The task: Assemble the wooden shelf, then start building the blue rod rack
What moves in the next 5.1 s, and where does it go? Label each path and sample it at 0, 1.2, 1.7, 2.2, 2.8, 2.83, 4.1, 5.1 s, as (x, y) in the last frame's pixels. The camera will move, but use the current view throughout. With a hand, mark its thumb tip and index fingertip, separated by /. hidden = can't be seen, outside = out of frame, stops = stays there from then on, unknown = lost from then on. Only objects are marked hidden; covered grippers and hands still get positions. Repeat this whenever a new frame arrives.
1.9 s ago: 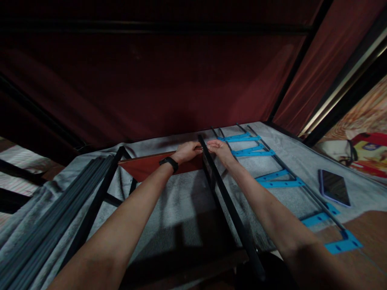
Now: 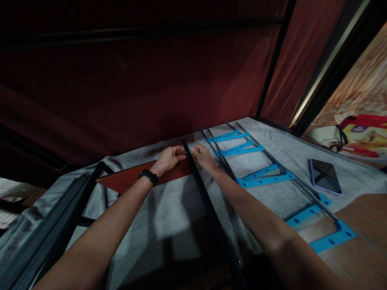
left hand: (186, 156)/(186, 155) (185, 155)/(186, 154) (186, 156)/(186, 155) (186, 156)/(186, 154) (185, 156)/(186, 154) (185, 156)/(186, 154) (185, 156)/(189, 146) (159, 167)/(158, 164)

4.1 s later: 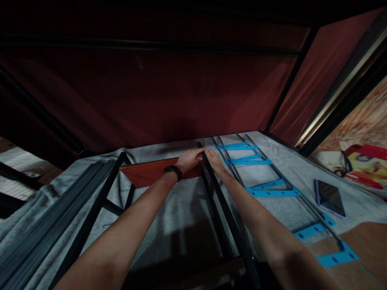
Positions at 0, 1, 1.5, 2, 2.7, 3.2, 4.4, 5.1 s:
wooden shelf with black metal frame: (162, 172) (167, 175) (168, 176) (170, 176) (165, 174) stops
left hand: (201, 158)/(205, 150) (177, 165)/(175, 162) (178, 164)/(177, 162) (179, 165)/(178, 163) (192, 162)/(193, 157) (193, 161)/(193, 158) stops

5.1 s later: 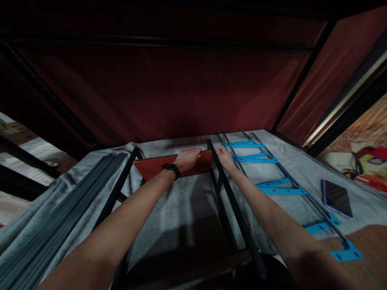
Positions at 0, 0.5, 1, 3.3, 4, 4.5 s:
left hand: (200, 156)/(199, 155) (200, 156)/(199, 156) (200, 156)/(199, 155) (128, 170)/(130, 163) (122, 172)/(133, 164) (127, 171)/(134, 165)

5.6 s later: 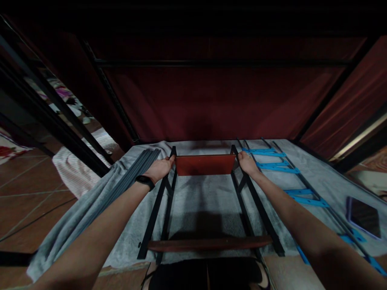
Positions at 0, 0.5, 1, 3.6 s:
left hand: (173, 163)/(174, 157) (173, 162)/(173, 157) (174, 164)/(174, 158) (167, 168)/(168, 167)

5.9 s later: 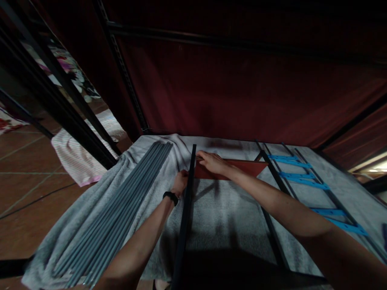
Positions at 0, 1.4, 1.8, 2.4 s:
wooden shelf with black metal frame: (229, 171) (235, 179) (235, 182) (236, 178)
right hand: (202, 163)/(195, 157) (206, 183)/(198, 171) outside outside

